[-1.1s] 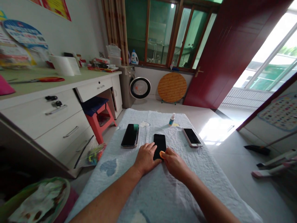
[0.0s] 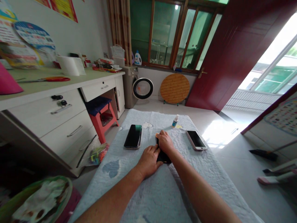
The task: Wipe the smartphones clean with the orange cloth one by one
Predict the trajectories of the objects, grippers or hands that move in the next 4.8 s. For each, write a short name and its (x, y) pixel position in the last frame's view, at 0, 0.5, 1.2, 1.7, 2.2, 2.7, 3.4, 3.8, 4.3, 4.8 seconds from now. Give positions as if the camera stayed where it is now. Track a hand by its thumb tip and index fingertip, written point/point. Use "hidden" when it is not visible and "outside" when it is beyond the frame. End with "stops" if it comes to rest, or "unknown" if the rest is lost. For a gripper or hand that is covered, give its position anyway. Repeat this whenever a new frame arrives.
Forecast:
small orange cloth: (157, 135) (167, 134) (160, 135) (159, 139) (158, 144) (161, 154) (163, 137) (163, 136) (159, 146) (165, 161)
left hand: (163, 163)/(162, 148) (163, 163)/(161, 149) (163, 163)/(162, 149) (163, 163)/(162, 148) (162, 163)/(158, 140) (163, 164)/(162, 149) (163, 164)/(162, 149) (163, 164)/(162, 149) (162, 163)/(160, 144) (164, 163)/(161, 148)
right hand: (159, 138)/(157, 140) (168, 136)/(166, 137) (162, 135)/(159, 136) (160, 135)/(158, 138) (158, 146)/(156, 150) (162, 155)/(160, 159) (164, 137)/(162, 137) (163, 136)/(161, 139) (160, 146)/(159, 151) (167, 160)/(167, 167)

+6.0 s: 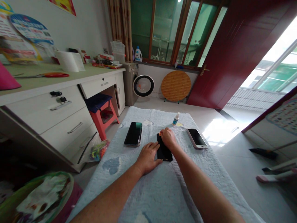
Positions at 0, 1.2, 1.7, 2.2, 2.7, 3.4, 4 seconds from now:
small orange cloth: (160, 134) (158, 140) (162, 133) (160, 133) (166, 133) (158, 148) (157, 138)
left hand: (162, 161)/(161, 145) (161, 161)/(159, 143) (162, 160)/(162, 147) (162, 160)/(163, 147) (162, 159)/(163, 147) (160, 159)/(159, 139) (161, 160)/(160, 142)
right hand: (161, 133)/(161, 135) (159, 139)/(157, 141) (163, 133)/(162, 133) (161, 132)/(159, 133) (167, 132)/(166, 133) (162, 149)/(158, 152) (159, 137)/(157, 138)

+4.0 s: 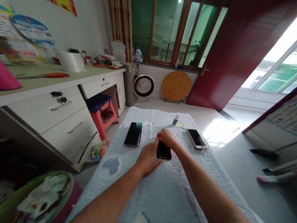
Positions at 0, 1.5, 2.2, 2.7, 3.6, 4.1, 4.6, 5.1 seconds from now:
small orange cloth: (157, 138) (166, 133) (168, 156) (164, 154) (165, 156) (171, 153) (169, 140) (168, 133)
left hand: (161, 161)/(160, 142) (162, 157)/(162, 147) stops
right hand: (159, 137)/(157, 138) (167, 133)/(165, 133) (170, 158)/(167, 159) (165, 156)/(163, 159) (167, 157)/(163, 158) (172, 153)/(171, 155) (170, 140)/(169, 139) (170, 133)/(168, 133)

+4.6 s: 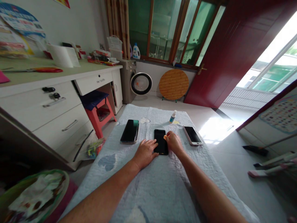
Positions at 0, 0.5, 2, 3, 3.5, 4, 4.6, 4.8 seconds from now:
small orange cloth: (165, 137) (165, 130) (164, 128) (153, 129) (163, 128) (166, 146) (163, 134) (162, 128)
right hand: (167, 137)/(166, 136) (167, 130)/(165, 131) (165, 129)/(163, 129) (155, 130)/(151, 130) (164, 129)/(162, 130) (167, 145)/(166, 147) (165, 133)/(163, 134) (163, 128)/(161, 130)

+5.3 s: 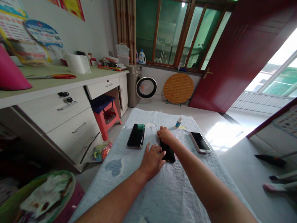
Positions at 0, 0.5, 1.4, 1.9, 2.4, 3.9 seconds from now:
small orange cloth: (158, 134) hidden hidden hidden (165, 137) (167, 150)
left hand: (165, 161)/(167, 153) (165, 162)/(166, 153) (163, 159)/(160, 142) (162, 159)/(161, 139) (164, 161)/(166, 150) (165, 161)/(166, 152)
right hand: (160, 136)/(159, 137) (160, 148)/(159, 149) (160, 152)/(160, 155) (163, 156)/(160, 160) (168, 137)/(164, 139) (170, 151)/(167, 154)

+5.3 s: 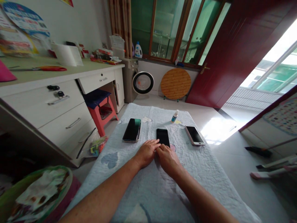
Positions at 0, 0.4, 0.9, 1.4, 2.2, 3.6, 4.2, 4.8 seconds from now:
small orange cloth: hidden (165, 156) (167, 149) (163, 129) (166, 144) (168, 130) (172, 150) (176, 145)
left hand: (155, 150)/(162, 145) (158, 155)/(162, 145) stops
right hand: (160, 153)/(157, 153) (166, 156)/(165, 160) (171, 150)/(167, 151) (164, 129)/(162, 130) (169, 145)/(165, 146) (169, 131)/(167, 131) (173, 152)/(171, 151) (175, 145)/(172, 142)

